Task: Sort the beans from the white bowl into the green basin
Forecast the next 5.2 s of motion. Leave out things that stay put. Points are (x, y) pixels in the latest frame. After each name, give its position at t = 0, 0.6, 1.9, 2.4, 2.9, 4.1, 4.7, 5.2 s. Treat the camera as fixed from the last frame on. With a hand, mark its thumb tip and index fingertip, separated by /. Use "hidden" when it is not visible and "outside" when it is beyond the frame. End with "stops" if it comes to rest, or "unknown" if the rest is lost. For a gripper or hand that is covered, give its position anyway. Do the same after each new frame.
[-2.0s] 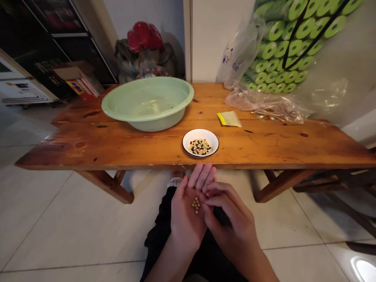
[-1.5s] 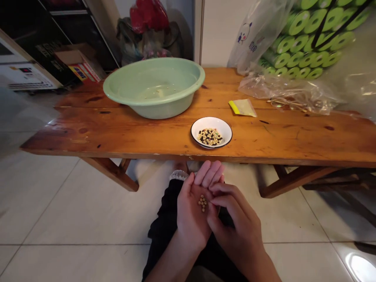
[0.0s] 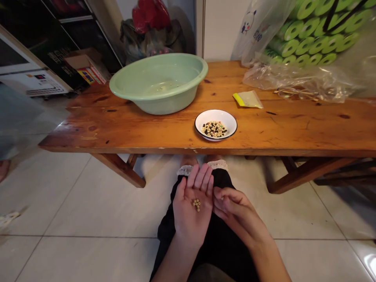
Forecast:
handful of pale yellow beans: (196, 204) (184, 215) (241, 257) (255, 260) (256, 263) (245, 259) (209, 214) (187, 228)
left hand: (187, 177)/(196, 166) (173, 189)/(176, 175) (230, 211)/(253, 212) (242, 222)/(274, 225) (241, 224)/(273, 235) (232, 216)/(253, 229) (203, 190)/(209, 189) (185, 203)/(184, 202)
right hand: (222, 200)/(218, 197) (237, 197)/(237, 197) (219, 114)/(220, 113) (245, 127)/(244, 127) (215, 153)/(215, 152) (281, 182)/(287, 173) (255, 202)/(254, 200) (191, 155)/(190, 152)

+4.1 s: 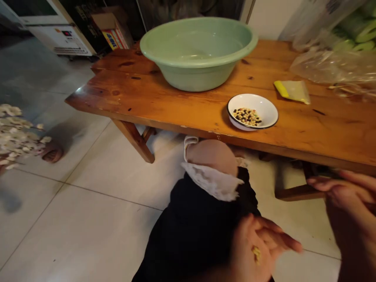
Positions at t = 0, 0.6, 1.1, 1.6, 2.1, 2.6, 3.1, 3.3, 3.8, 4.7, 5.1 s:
handful of pale yellow beans: (257, 254) (221, 203) (198, 209) (192, 208) (194, 210) (194, 208) (200, 212) (197, 216) (196, 208) (220, 205) (227, 209)
left hand: (248, 210)/(272, 229) (218, 179)/(225, 179) (198, 186)/(198, 185) (191, 187)/(193, 185) (194, 188)/(196, 187) (196, 187)/(199, 186) (201, 190)/(203, 190) (200, 195)/(202, 193) (198, 184)/(203, 179) (215, 170)/(233, 157) (221, 172)/(240, 159)
right hand: (325, 191)/(336, 182) (276, 203)/(274, 201) (208, 142)/(207, 139) (199, 147)/(199, 143) (196, 151)/(196, 146) (195, 152)/(196, 146) unknown

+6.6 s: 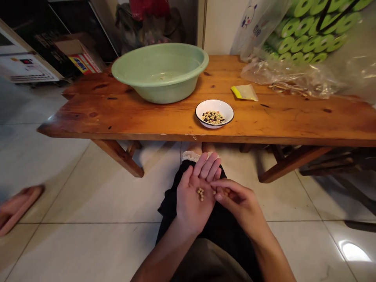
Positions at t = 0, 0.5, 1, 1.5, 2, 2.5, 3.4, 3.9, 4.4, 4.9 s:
handful of pale yellow beans: (201, 193) (187, 198) (184, 199) (186, 197) (201, 180) (204, 185) (204, 185) (191, 187) (184, 186) (190, 180)
left hand: (195, 166)/(205, 153) (181, 176)/(187, 162) (177, 179)/(184, 167) (180, 177)/(186, 164) (193, 151)/(202, 132) (195, 156)/(208, 139) (196, 157)/(208, 143) (184, 162)/(191, 147) (176, 165)/(182, 151) (182, 155)/(189, 141)
right hand: (213, 195)/(210, 187) (229, 128)/(227, 127) (218, 103)/(214, 105) (227, 97)/(222, 98) (220, 187)/(211, 186) (218, 186)/(207, 182) (218, 184)/(211, 184) (233, 146)/(229, 146) (216, 103)/(213, 106) (218, 149)/(214, 134)

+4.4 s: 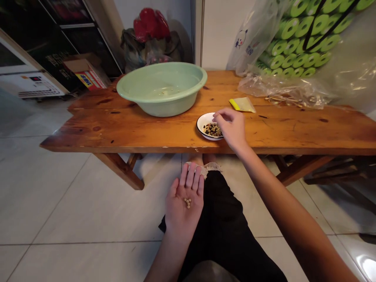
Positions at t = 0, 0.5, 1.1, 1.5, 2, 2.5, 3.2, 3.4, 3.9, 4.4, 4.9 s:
handful of pale yellow beans: (188, 203) (194, 197) (204, 208) (204, 208) (205, 209) (205, 211) (193, 209) (190, 210) (189, 209) (188, 207) (203, 204)
left hand: (179, 180)/(185, 166) (185, 170)/(192, 156) (192, 179)/(200, 162) (193, 180)/(201, 165) (193, 182)/(202, 166) (193, 182)/(202, 167) (184, 187)/(188, 169) (182, 188)/(185, 171) (181, 187)/(184, 171) (180, 184)/(183, 169) (194, 179)/(201, 163)
right hand: (217, 117)/(213, 121) (222, 164)/(217, 150) (218, 213)/(211, 211) (218, 212)/(212, 211) (217, 213)/(212, 214) (220, 211)/(212, 213) (237, 142)/(237, 142) (228, 112)/(224, 115) (215, 117)/(211, 121) (229, 150)/(224, 149) (225, 204)/(213, 199)

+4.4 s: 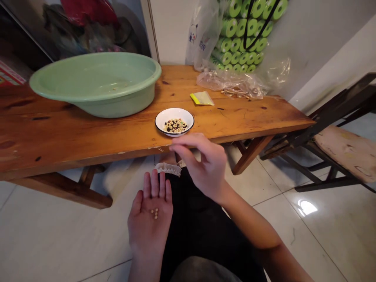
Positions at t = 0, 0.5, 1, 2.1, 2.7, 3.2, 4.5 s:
handful of pale yellow beans: (155, 213) (169, 205) (174, 203) (174, 207) (178, 208) (180, 202) (163, 206)
left hand: (143, 191)/(145, 173) (157, 182)/(163, 163) (162, 172)/(172, 155) (163, 179)/(170, 164) (167, 179)/(176, 164) (170, 174)/(180, 161) (153, 182)/(158, 166)
right hand: (179, 145)/(172, 145) (185, 201)/(171, 199) (188, 205)/(181, 206) (188, 208)/(178, 213) (190, 205)/(182, 204) (190, 199)/(183, 192) (172, 116)/(171, 121)

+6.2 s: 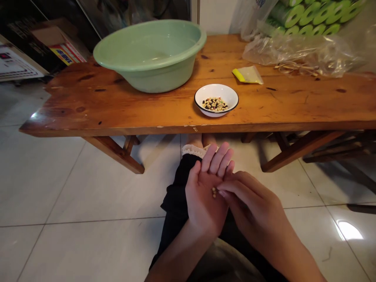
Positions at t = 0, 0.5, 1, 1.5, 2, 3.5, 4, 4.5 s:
handful of pale yellow beans: (214, 192) (210, 192) (196, 193) (194, 186) (204, 196) stops
left hand: (200, 162)/(214, 146) (199, 162)/(209, 147) (186, 167)/(192, 153) (183, 160)/(190, 145) (191, 162)/(202, 146) (192, 163)/(202, 149) (193, 164)/(204, 149) (191, 164)/(203, 151)
right hand: (226, 192)/(217, 194) (245, 182)/(240, 177) (236, 79)/(234, 81) (236, 119)/(232, 110) (217, 198)/(207, 194) (219, 197)/(213, 192) (218, 200)/(212, 195) (217, 198)/(206, 197)

